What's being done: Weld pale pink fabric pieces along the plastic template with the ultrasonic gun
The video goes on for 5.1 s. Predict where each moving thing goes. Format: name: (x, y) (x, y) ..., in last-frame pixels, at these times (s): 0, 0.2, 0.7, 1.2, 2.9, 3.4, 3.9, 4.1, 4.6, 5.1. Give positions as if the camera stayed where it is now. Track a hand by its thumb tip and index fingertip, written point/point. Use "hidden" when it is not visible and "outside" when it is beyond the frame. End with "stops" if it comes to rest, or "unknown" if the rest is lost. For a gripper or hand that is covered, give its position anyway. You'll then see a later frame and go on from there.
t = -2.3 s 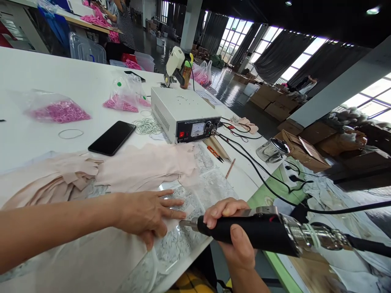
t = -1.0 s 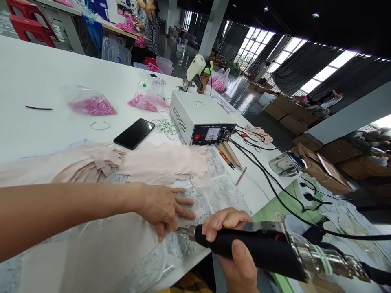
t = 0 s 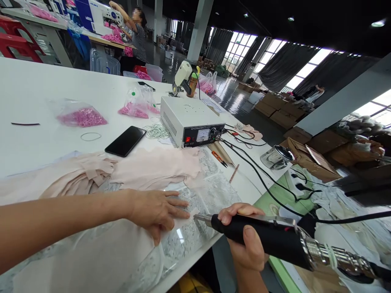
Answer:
black ultrasonic welding gun: (266, 238) (265, 234) (262, 231) (239, 246) (276, 246) (250, 210) (233, 202) stops
pale pink fabric piece: (104, 256) (102, 253) (99, 259) (91, 268) (118, 250) (125, 244) (132, 239) (137, 241) (138, 238) (137, 237)
left hand: (159, 241)/(157, 237) (159, 240)/(164, 235) (157, 242)/(176, 235) (157, 243)/(178, 237) (152, 270)/(166, 243) unknown
right hand: (247, 224)/(242, 215) (247, 220)/(242, 213) (245, 218)/(240, 210) (236, 245)/(222, 232) (267, 238)/(255, 228) (246, 204)/(237, 198) (231, 195)/(222, 191) (225, 195)/(217, 191) (226, 197)/(217, 193) (228, 200)/(218, 195)

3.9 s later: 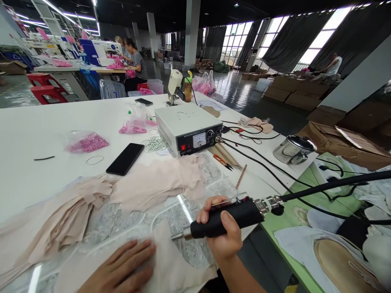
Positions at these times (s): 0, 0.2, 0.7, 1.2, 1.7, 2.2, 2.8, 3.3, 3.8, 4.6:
black ultrasonic welding gun: (227, 220) (222, 220) (221, 221) (222, 224) (220, 225) (221, 228) (217, 231) (215, 224) (206, 222) (208, 223)
pale pink fabric piece: (128, 265) (131, 268) (132, 265) (132, 263) (131, 262) (129, 259) (125, 261) (117, 267) (115, 271) (115, 272)
left hand: (137, 284)/(156, 264) (138, 264)/(157, 257) (141, 257)/(166, 239) (146, 254)/(169, 239) (145, 254)/(167, 239) (145, 251)/(167, 237) (146, 252)/(167, 239) (145, 256)/(167, 242) (143, 258)/(168, 241) (143, 259)/(167, 243)
right hand: (224, 212)/(215, 207) (217, 212)/(208, 207) (216, 216)/(207, 211) (218, 220)/(208, 214) (215, 221)/(207, 215) (216, 225)/(207, 217) (216, 226)/(206, 217) (211, 219)/(203, 210) (205, 216)/(197, 209) (207, 216)/(199, 209)

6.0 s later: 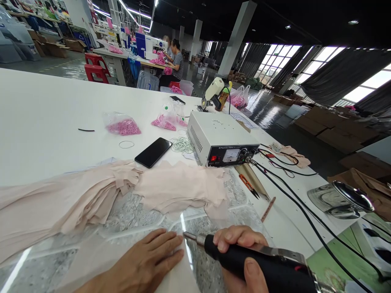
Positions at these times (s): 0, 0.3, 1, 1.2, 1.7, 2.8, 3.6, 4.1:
black ultrasonic welding gun: (257, 264) (258, 264) (266, 265) (264, 259) (264, 257) (282, 273) (287, 285) outside
pale pink fabric piece: (127, 267) (127, 266) (142, 267) (145, 265) (141, 265) (144, 268) (144, 269) (149, 272)
left hand: (159, 261)/(184, 254) (159, 261)/(184, 255) (158, 257)/(186, 254) (162, 255)/(186, 254) (163, 260)/(186, 259) (165, 262)/(187, 261) (170, 264)/(189, 260) (180, 279)/(189, 261)
right hand: (252, 255)/(243, 247) (254, 255)/(244, 243) (254, 251)/(244, 239) (253, 249)/(245, 237) (252, 245)/(245, 235) (271, 265)/(255, 250) (275, 276)/(262, 261) outside

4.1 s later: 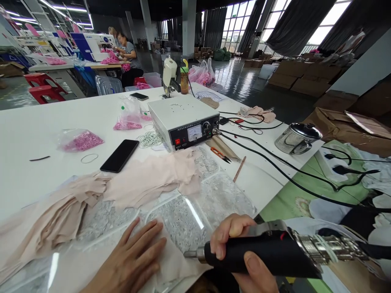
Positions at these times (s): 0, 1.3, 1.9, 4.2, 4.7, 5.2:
black ultrasonic welding gun: (257, 253) (228, 237) (257, 253) (279, 292) outside (253, 276)
pale pink fabric piece: (122, 265) (124, 266) (112, 260) (112, 268) (108, 271) (92, 288)
left hand: (155, 258)/(167, 241) (158, 264)/(171, 242) (143, 253)/(160, 233) (160, 268)/(174, 247) (165, 277)/(177, 253) (170, 289)/(179, 255)
right hand: (250, 254)/(235, 240) (213, 234)/(207, 224) (253, 255)/(235, 238) outside/(251, 268) outside/(244, 287) unknown

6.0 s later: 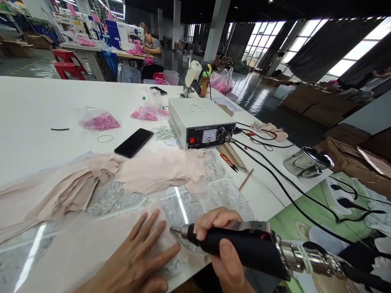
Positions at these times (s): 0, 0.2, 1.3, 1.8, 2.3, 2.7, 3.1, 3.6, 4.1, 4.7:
black ultrasonic welding gun: (238, 246) (251, 254) (279, 285) outside outside outside (278, 292) (270, 280) (281, 283) (284, 287)
pale pink fabric piece: (107, 252) (109, 251) (115, 244) (122, 244) (119, 246) (117, 248) stops
left hand: (164, 277)/(179, 248) (165, 278)/(179, 248) (164, 278)/(178, 246) (163, 271)/(175, 238) (162, 279)/(180, 245) (162, 292)/(182, 250) (167, 290)/(186, 252) outside/(186, 253) outside/(183, 252) (164, 289)/(184, 251)
right hand: (227, 242)/(219, 229) (241, 248)/(231, 235) outside/(254, 265) unknown

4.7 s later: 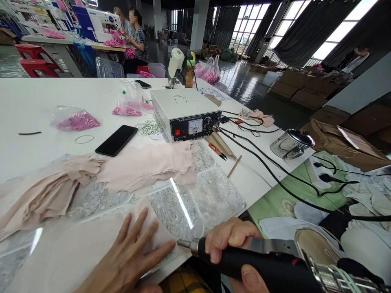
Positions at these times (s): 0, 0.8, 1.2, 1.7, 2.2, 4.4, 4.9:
black ultrasonic welding gun: (255, 262) (246, 253) (267, 266) (273, 267) (275, 269) (235, 210) (240, 207)
pale pink fabric piece: (101, 251) (100, 249) (102, 250) (106, 244) (105, 244) hidden hidden
pale pink fabric piece: hidden hidden hidden hidden hidden outside (33, 192)
left hand: (157, 281)/(173, 243) (156, 284)/(174, 243) (157, 275)/(174, 241) (175, 288)/(179, 248) (182, 285)/(184, 247) (131, 182)/(131, 173) (124, 178)/(125, 189)
right hand: (246, 263)/(236, 250) (234, 252)/(226, 239) (266, 274)/(250, 251) (264, 268)/(250, 249) (268, 273)/(254, 252) (236, 203)/(229, 190) (238, 202)/(234, 190)

